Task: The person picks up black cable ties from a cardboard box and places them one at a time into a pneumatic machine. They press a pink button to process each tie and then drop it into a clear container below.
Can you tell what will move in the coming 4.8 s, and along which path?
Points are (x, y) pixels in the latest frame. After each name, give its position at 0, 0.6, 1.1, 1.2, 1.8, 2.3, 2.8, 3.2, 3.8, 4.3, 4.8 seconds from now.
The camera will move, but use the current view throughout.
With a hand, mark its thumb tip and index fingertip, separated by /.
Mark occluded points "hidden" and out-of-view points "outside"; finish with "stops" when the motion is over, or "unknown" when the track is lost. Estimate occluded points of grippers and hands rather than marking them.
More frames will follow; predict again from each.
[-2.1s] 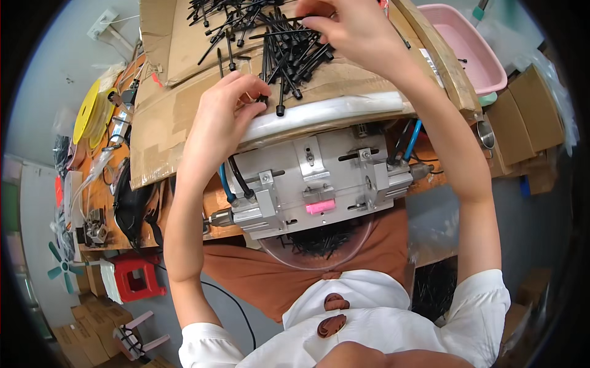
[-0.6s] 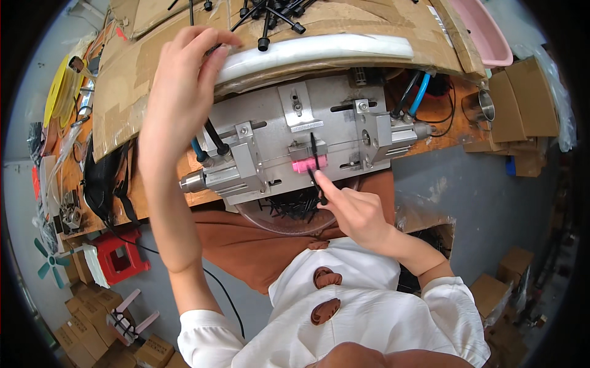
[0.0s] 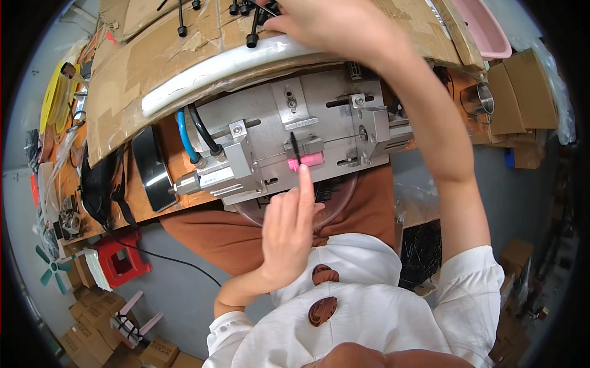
black cable tie: (296, 152) (315, 161) hidden hidden hidden hidden hidden hidden hidden hidden hidden
black cable tie: hidden (331, 158) (307, 159) (307, 159) hidden hidden hidden hidden hidden hidden hidden
black cable tie: (254, 23) (261, 78) (267, 126) (295, 150) (301, 155) (306, 160) hidden hidden hidden hidden hidden
black cable tie: hidden hidden hidden hidden hidden (237, 15) (298, 151) (301, 147) hidden hidden hidden
black cable tie: hidden hidden hidden hidden hidden outside outside (437, 38) (303, 151) (305, 163) hidden
black cable tie: hidden hidden hidden hidden hidden hidden hidden hidden (229, 3) (207, 14) (303, 148)
left hand: (316, 205)/(305, 167) (256, 73)/(266, 27) (283, 200)/(274, 152) (302, 209)/(300, 168) (296, 181)/(311, 131) (228, 45)/(232, 26) (300, 209)/(303, 168) (301, 204)/(304, 161) (220, 20)/(220, 2) (192, 47)/(195, 32) (306, 207)/(308, 165)
right hand: (283, 20)/outside (331, 202)/(333, 172) (330, 202)/(326, 152) (354, 175)/(360, 130) (371, 82)/(370, 57) outside outside (417, 105)/(428, 73) (317, 200)/(305, 166) (292, 6)/outside unknown

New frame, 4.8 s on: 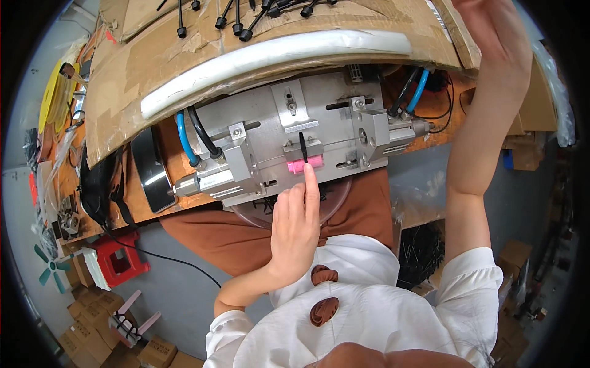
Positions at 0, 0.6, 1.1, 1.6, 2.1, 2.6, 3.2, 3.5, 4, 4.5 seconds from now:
black cable tie: (303, 149) (305, 164) hidden hidden hidden hidden hidden hidden hidden hidden
black cable tie: hidden (310, 157) (312, 171) hidden hidden hidden hidden hidden hidden hidden
black cable tie: (257, 19) (256, 19) (255, 98) (304, 150) hidden hidden hidden hidden hidden hidden
black cable tie: hidden hidden (224, 8) (224, 8) (214, 19) (228, 95) (300, 147) (307, 174) hidden hidden
black cable tie: hidden hidden hidden hidden hidden hidden (407, 75) (316, 154) (307, 162) hidden
black cable tie: hidden hidden (257, 16) (257, 16) (257, 16) (257, 16) (257, 16) (252, 45) (246, 96) (304, 145)
left hand: (305, 208)/(308, 166) (225, 23)/outside (265, 187)/(274, 139) (302, 207)/(308, 167) (219, 33)/(220, 13) (255, 178)/(240, 120) (306, 201)/(307, 162) (255, 20)/(258, 5) (260, 183)/(251, 124) (313, 198)/(311, 159)

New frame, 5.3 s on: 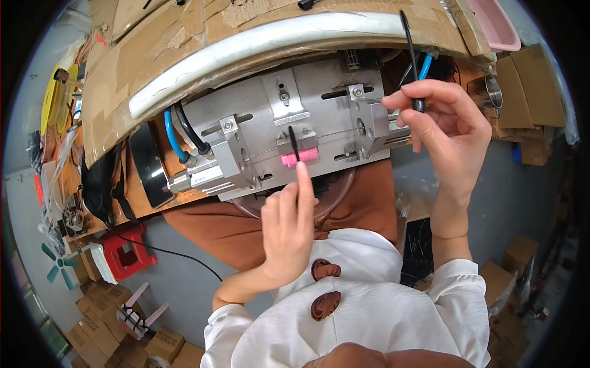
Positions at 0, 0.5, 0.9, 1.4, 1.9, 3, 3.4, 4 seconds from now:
black cable tie: (294, 144) (307, 150) hidden hidden hidden hidden hidden hidden
black cable tie: (411, 57) (342, 145) (297, 144) hidden hidden hidden hidden hidden
black cable tie: hidden hidden (167, 9) (295, 136) (307, 163) hidden hidden hidden
black cable tie: hidden outside outside (327, 85) (321, 153) (300, 154) hidden hidden
black cable tie: hidden hidden hidden hidden hidden (229, 100) (304, 137) hidden
left hand: (302, 201)/(302, 165) (267, 139)/(277, 83) (169, 18)/outside (303, 196)/(303, 153) outside (240, 177)/(228, 128) (308, 194)/(310, 155) (208, 40)/(210, 27)
right hand: (406, 112)/(405, 84) (342, 197)/(345, 162) (309, 199)/(298, 163) outside (326, 199)/(321, 169) unknown

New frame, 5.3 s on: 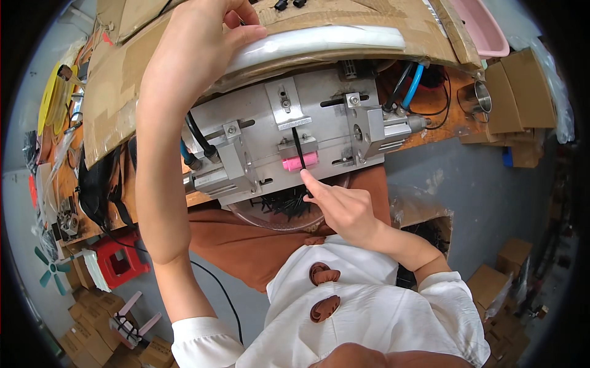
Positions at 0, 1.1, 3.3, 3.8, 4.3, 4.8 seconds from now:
black cable tie: hidden hidden (310, 150) (303, 171) hidden hidden
black cable tie: hidden hidden (239, 9) (274, 139) (299, 146) (299, 160)
black cable tie: hidden hidden hidden hidden outside (243, 6)
black cable tie: hidden hidden hidden hidden outside (287, 2)
left hand: (251, 33)/(249, 22) (308, 198)/(311, 156) (215, 53)/(228, 15) (281, 204)/(281, 159) (299, 203)/(303, 159) (215, 26)/(231, 10)

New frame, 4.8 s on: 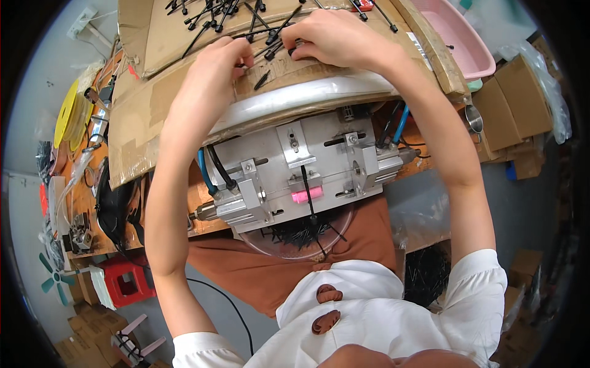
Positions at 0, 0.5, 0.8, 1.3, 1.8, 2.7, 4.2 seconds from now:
black cable tie: (258, 54) (303, 183) (304, 180) hidden hidden hidden hidden
black cable tie: (295, 50) (348, 61) (403, 81) (306, 181) hidden hidden hidden
left hand: (233, 69)/(247, 56) (313, 230)/(310, 198) (309, 227)/(310, 191) (267, 54)/(276, 44) (301, 232)/(302, 195) (271, 40)/(278, 26) (302, 164)/(314, 124)
right hand: (297, 52)/(297, 44) outside/(400, 1) (404, 130)/(403, 102) (315, 226)/(309, 197) (325, 29)/(330, 23) (321, 223)/(311, 199) (344, 228)/(348, 195)

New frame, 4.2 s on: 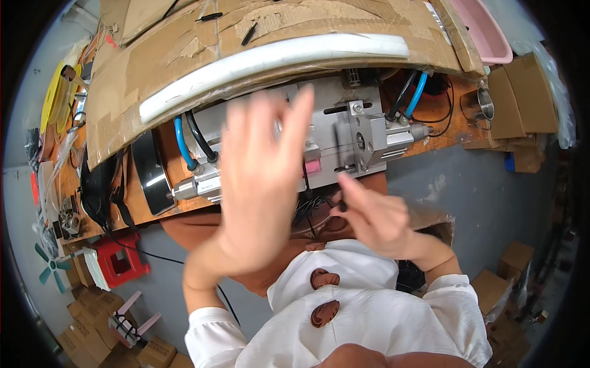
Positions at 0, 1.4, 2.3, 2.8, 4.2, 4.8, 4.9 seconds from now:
black cable tie: hidden (379, 21) (307, 190) hidden hidden hidden hidden
black cable tie: hidden hidden (252, 116) (288, 155) hidden hidden hidden
black cable tie: hidden hidden hidden hidden (385, 79) (304, 154) (300, 158)
left hand: (288, 137)/(303, 90) (300, 209)/(301, 167) (262, 190)/(266, 145) (292, 206)/(298, 158) (287, 202)/(296, 155) (179, 10)/outside (169, 34)/(177, 17)
right hand: (336, 208)/(341, 173) (384, 83)/(385, 63) outside (383, 89)/(383, 63) (404, 143)/(403, 116) (312, 203)/(302, 172) (315, 203)/(299, 173)

